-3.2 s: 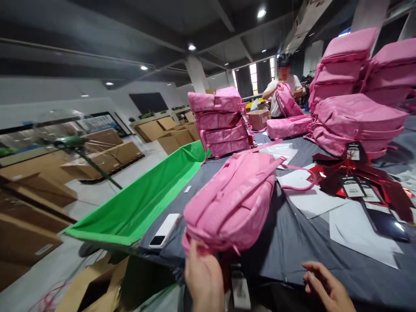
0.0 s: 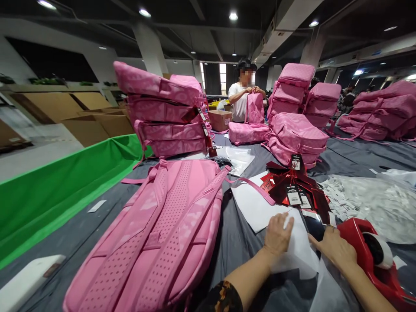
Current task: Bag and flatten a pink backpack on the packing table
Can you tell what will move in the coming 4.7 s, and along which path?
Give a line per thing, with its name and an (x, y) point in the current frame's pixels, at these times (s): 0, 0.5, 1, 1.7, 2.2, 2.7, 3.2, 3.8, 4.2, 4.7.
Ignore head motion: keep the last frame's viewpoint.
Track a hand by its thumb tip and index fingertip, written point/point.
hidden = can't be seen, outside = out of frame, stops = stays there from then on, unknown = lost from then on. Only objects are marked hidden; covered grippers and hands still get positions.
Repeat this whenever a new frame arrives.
translucent white wrapping sheet: (307, 258) (328, 279) outside outside outside outside (189, 309) (190, 304) (192, 302) outside
left hand: (288, 230)/(290, 222) (325, 266)/(321, 246) outside/(308, 300) outside (207, 299)/(207, 297) (195, 309)/outside outside outside/(182, 301) (192, 304)/(184, 304) (187, 298)/(183, 304)
right hand: (310, 230)/(327, 232) (309, 224)/(325, 230) (282, 283)/(284, 281) unknown

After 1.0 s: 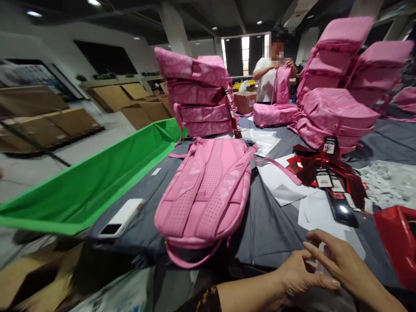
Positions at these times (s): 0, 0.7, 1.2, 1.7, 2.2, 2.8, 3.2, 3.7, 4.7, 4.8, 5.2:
translucent white wrapping sheet: (320, 273) (268, 273) (264, 267) (261, 263) (232, 243) (234, 241) (233, 241) (227, 253) (235, 249) (230, 256) (227, 257)
left hand: (344, 292)/(332, 263) (252, 282)/(254, 287) (240, 245)/(240, 244) (234, 247)/(236, 252) (261, 269)/(257, 273) (222, 249)/(222, 242) (229, 246)/(223, 245) (226, 240)/(223, 245) (230, 247)/(223, 244) (224, 247)/(225, 251) (224, 240)/(228, 244)

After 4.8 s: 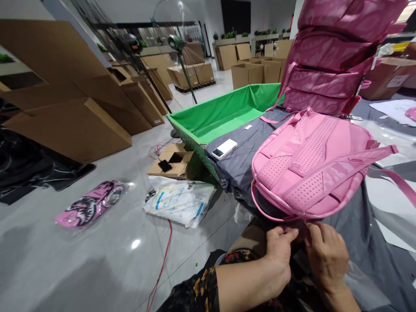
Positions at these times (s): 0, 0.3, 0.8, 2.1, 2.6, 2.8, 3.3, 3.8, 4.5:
translucent white wrapping sheet: (303, 238) (304, 238) (306, 235) hidden hidden hidden (320, 270) (315, 256) (304, 259)
left hand: (302, 228)/(295, 229) (313, 224)/(307, 229) (308, 225)/(308, 223) unknown
right hand: (308, 226)/(306, 226) (303, 236)/(304, 227) (308, 229)/(308, 230) unknown

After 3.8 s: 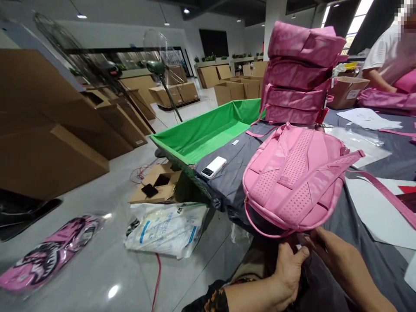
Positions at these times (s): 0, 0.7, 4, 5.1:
pink backpack: (294, 179) (294, 179) (305, 191) (309, 192)
translucent white wrapping sheet: (315, 269) (306, 274) hidden hidden
left hand: (313, 248)/(306, 232) (305, 237)/(297, 226) (309, 156)/(311, 148) (363, 182)/(368, 180)
right hand: (306, 240)/(312, 245) (304, 238)/(302, 235) unknown

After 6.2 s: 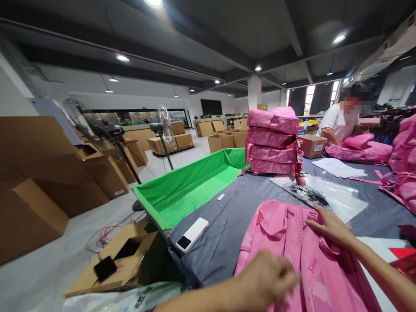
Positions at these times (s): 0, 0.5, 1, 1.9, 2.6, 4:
pink backpack: (302, 264) (303, 271) (312, 300) (305, 267) (304, 285) (301, 287)
left hand: (293, 268)/(288, 280) (292, 235)/(287, 219) (287, 223)/(286, 228) (312, 252)/(304, 228) (286, 226)/(294, 221) outside/(308, 286)
right hand: (306, 219)/(310, 209) (319, 241)/(318, 227) (315, 236)/(312, 232) (321, 223)/(319, 218) (295, 273)/(283, 257) (300, 294)/(288, 286)

